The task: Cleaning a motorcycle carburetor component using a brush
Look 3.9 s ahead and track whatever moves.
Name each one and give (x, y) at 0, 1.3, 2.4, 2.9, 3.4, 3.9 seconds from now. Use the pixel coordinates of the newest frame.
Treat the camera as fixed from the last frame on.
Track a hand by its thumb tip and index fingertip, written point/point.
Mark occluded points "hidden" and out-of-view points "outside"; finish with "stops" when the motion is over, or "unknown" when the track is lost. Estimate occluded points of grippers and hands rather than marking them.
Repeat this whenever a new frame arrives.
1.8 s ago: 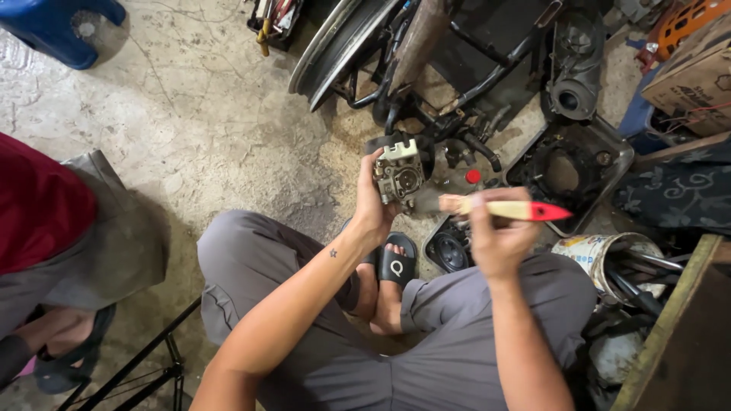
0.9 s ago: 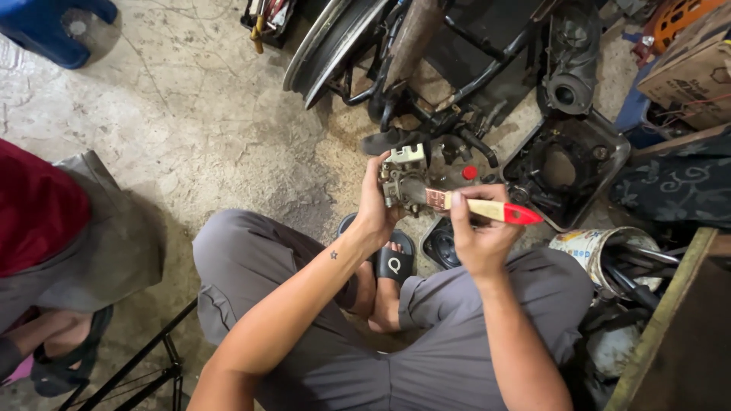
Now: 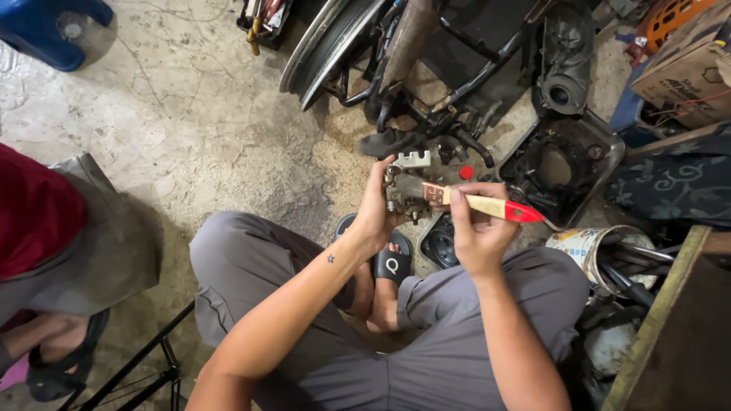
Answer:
metal carburetor body: (409, 185) (406, 187) (412, 184) (410, 184) (396, 177) (396, 174)
paintbrush with red-tipped wooden handle: (471, 202) (460, 209) (528, 188) (464, 194) (500, 190) (465, 205)
left hand: (387, 153)/(410, 172) (386, 158)/(418, 185) (400, 156)/(402, 165) (391, 150)/(414, 171) (376, 145)/(400, 162) (374, 144)/(399, 160)
right hand: (462, 192)/(469, 194) (436, 207)/(442, 204) (510, 176)/(514, 180) (454, 187)/(462, 189) (477, 180)/(482, 186) (458, 194)/(466, 198)

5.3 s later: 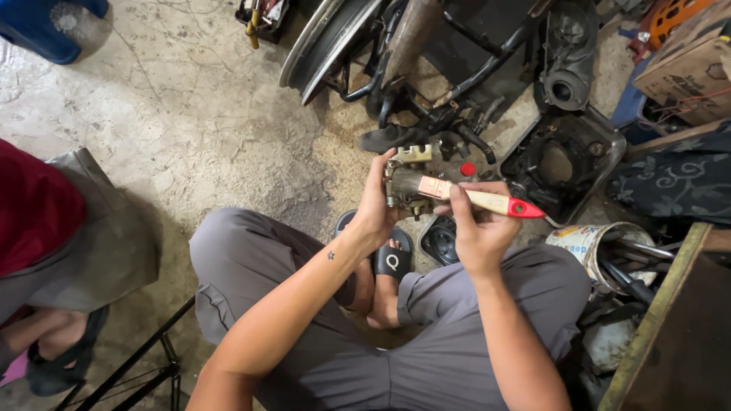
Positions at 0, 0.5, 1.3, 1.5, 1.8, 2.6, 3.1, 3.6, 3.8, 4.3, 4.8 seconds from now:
metal carburetor body: (409, 180) (398, 173) (400, 174) (402, 173) (397, 172) (397, 171) (396, 177) (375, 181) (369, 185) (369, 181) (351, 183)
paintbrush with red-tipped wooden handle: (468, 196) (500, 198) (472, 208) (465, 209) (467, 214) (460, 213) (482, 208) (522, 208) (529, 218) (502, 205) (469, 197)
left hand: (390, 148)/(415, 165) (378, 143)/(404, 158) (380, 145)/(402, 157) (383, 144)/(405, 156) (378, 143)/(401, 154) (376, 145)/(401, 158) (378, 148)/(400, 160) (343, 154)/(394, 158) (334, 156)/(384, 158) (317, 148)/(375, 152) (296, 137)/(366, 160)
right hand: (459, 184)/(467, 190) (477, 186)/(482, 190) (462, 193)/(464, 196) (458, 196)/(461, 199) (455, 200)/(458, 202) (453, 201)/(455, 200) (462, 201)/(461, 202) (533, 198)/(524, 196) (540, 205)/(531, 201) (510, 193)/(501, 187) (473, 201)/(466, 183)

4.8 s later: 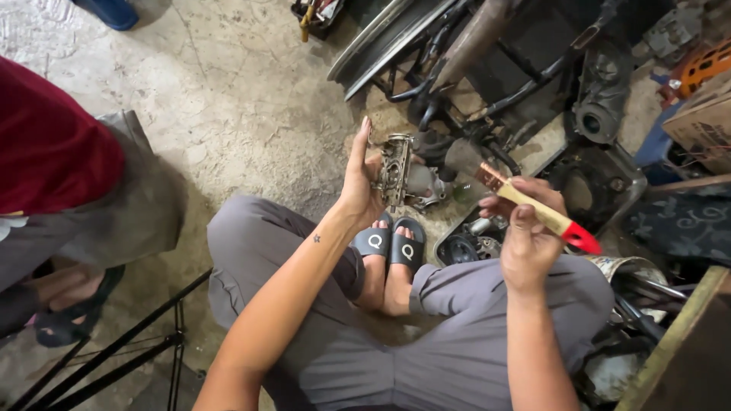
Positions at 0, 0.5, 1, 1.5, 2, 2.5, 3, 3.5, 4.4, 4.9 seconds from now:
metal carburetor body: (404, 174) (426, 184) (439, 188) (438, 189) (430, 186) (422, 179) (413, 175) (405, 172) (417, 175) (423, 178)
paintbrush with red-tipped wooden handle: (522, 200) (515, 223) (539, 208) (531, 205) (538, 198) (511, 217) (493, 224) (497, 224) (517, 212) (498, 220)
left hand: (363, 122)/(420, 155) (404, 133)/(447, 171) (427, 135)/(460, 178) (418, 137)/(457, 176) (401, 132)/(446, 162) (391, 145)/(435, 162) (377, 151)/(423, 169) (371, 150)/(414, 161) (381, 151)/(427, 169) (390, 140)/(437, 164)
right hand: (528, 203)/(519, 187) (518, 217)/(512, 215) (518, 197)/(517, 205) (525, 190)/(517, 199) (537, 184)/(524, 194) (503, 203)/(506, 205) (474, 211)/(479, 213) (471, 210)/(476, 212) (491, 198)/(490, 206) (489, 205)/(488, 212)

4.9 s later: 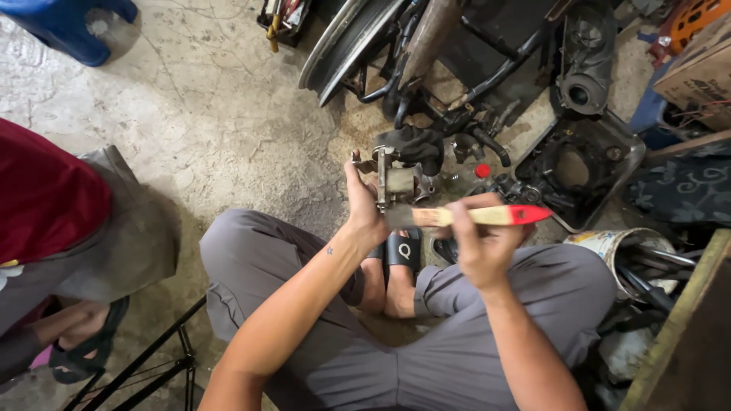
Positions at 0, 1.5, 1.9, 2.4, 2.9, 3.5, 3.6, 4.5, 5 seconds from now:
metal carburetor body: (394, 179) (400, 190) (401, 191) (388, 177) (395, 181) (415, 193) (417, 195) (405, 187) (386, 169)
paintbrush with red-tipped wooden handle: (468, 216) (520, 190) (490, 194) (518, 177) (525, 177) (473, 181) (469, 186) (461, 194) (476, 193)
left hand: (354, 146)/(407, 163) (369, 136)/(419, 170) (369, 141)/(420, 168) (345, 139)/(374, 157) (368, 144)/(392, 155) (422, 191)/(424, 173) (427, 200)/(425, 176) (379, 153)/(421, 166) (358, 134)/(394, 149)
right hand: (457, 202)/(458, 209) (512, 179)/(503, 186) (496, 177)/(485, 185) (555, 165)/(527, 175) (544, 163)/(520, 165) (428, 201)/(453, 177) (427, 203)/(450, 180) (426, 202)/(446, 187) (470, 197)/(478, 178)

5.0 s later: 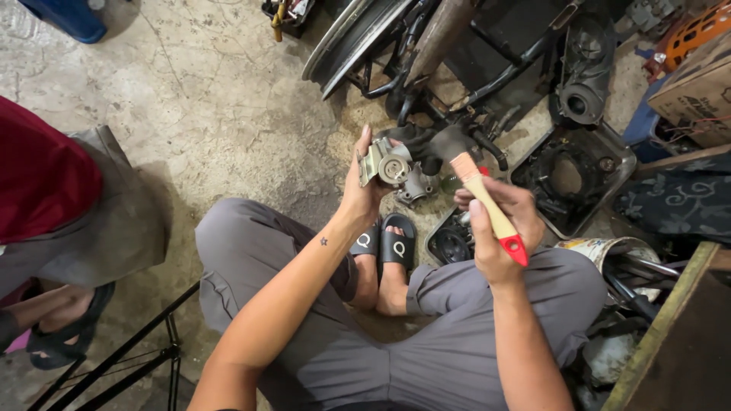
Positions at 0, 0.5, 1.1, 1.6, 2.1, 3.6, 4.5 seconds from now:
metal carburetor body: (391, 167) (386, 170) (391, 172) (384, 179) (391, 188) (377, 180) (395, 182)
paintbrush with red-tipped wooden handle: (482, 194) (424, 230) (437, 228) (489, 201) (469, 208) (467, 207) (479, 198)
left hand: (364, 129)/(399, 147) (368, 130)/(393, 151) (378, 133)/(400, 156) (382, 136)/(416, 160) (400, 145)/(421, 164) (398, 158)/(409, 162) (395, 167)/(396, 143)
right hand: (477, 198)/(485, 179) (414, 231)/(408, 218) (427, 228)/(422, 219) (478, 204)/(470, 190) (469, 201)/(466, 197) (466, 195)/(466, 198) (482, 186)/(478, 186)

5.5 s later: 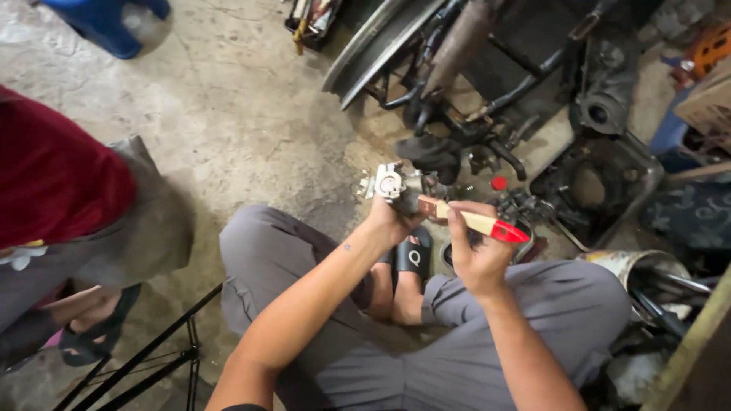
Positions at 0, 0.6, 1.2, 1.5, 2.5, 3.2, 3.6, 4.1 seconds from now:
paintbrush with red-tipped wooden handle: (464, 218) (491, 219) (514, 219) (535, 212) (510, 212) (524, 205) (503, 207) (550, 207)
left hand: (413, 169)/(434, 172) (399, 161)/(429, 174) (397, 149)/(438, 166) (405, 148)/(452, 167) (415, 155)/(464, 171) (407, 151)/(460, 163) (410, 155)/(463, 166) (405, 153)/(456, 162)
right hand: (461, 206)/(465, 206) (468, 217)/(474, 213) (493, 215)/(499, 213) (530, 202)/(523, 203) (517, 200)/(513, 205) (527, 192)/(521, 198) (517, 195)/(511, 201) (548, 195)/(541, 200)

